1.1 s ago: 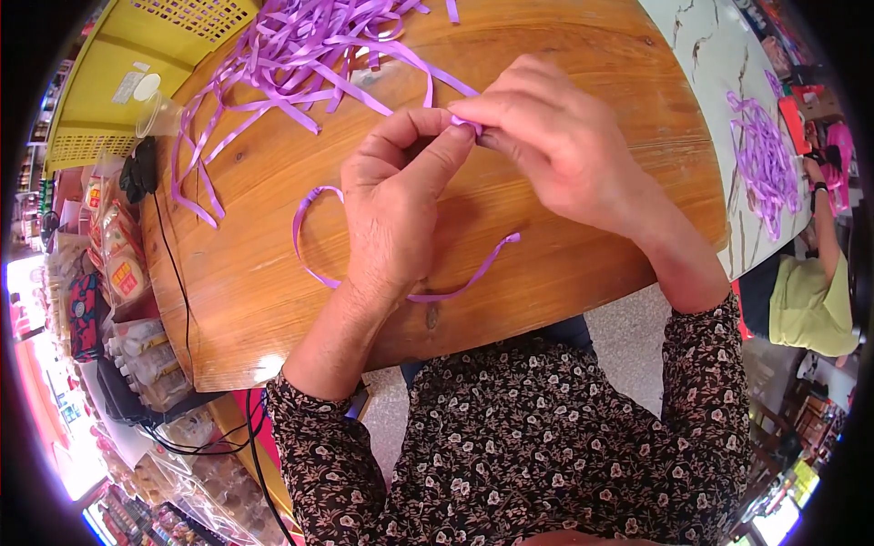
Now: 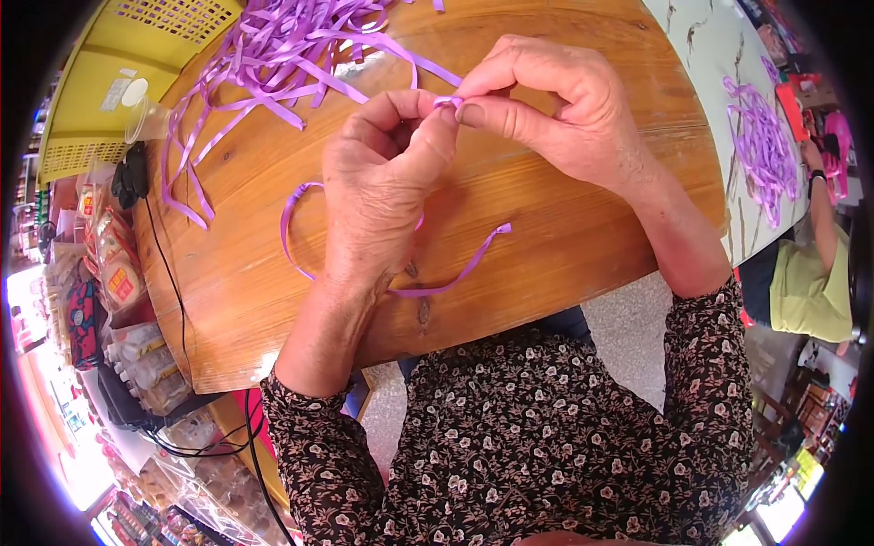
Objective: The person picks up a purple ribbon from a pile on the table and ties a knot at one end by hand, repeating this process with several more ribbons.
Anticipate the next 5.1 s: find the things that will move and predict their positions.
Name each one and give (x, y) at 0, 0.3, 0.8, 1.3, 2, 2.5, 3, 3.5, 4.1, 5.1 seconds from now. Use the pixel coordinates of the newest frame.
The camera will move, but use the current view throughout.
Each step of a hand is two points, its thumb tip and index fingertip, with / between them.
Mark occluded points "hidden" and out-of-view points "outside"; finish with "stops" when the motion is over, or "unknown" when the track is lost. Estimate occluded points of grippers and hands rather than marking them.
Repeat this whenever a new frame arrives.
purple satin ribbon: (448, 104) (455, 99) (467, 95) (460, 96) (455, 102) (466, 116) (473, 104) (474, 104) (477, 106) (472, 111)
left hand: (451, 113)/(447, 110) (453, 111)/(446, 105) (457, 110)/(456, 102) (448, 105)/(452, 105) (444, 109)/(444, 99) (455, 121)/(458, 113) (466, 124)/(461, 105) (462, 130)/(460, 109) (468, 125)/(465, 115) (447, 118)/(454, 119)
right hand: (474, 113)/(472, 99) (483, 98)/(469, 96) (498, 92)/(480, 94) (486, 95)/(473, 95) (477, 101)/(465, 82) (492, 111)/(490, 103) (497, 93)/(490, 87) (500, 93)/(492, 88) (497, 94)/(487, 85) (489, 112)/(446, 78)

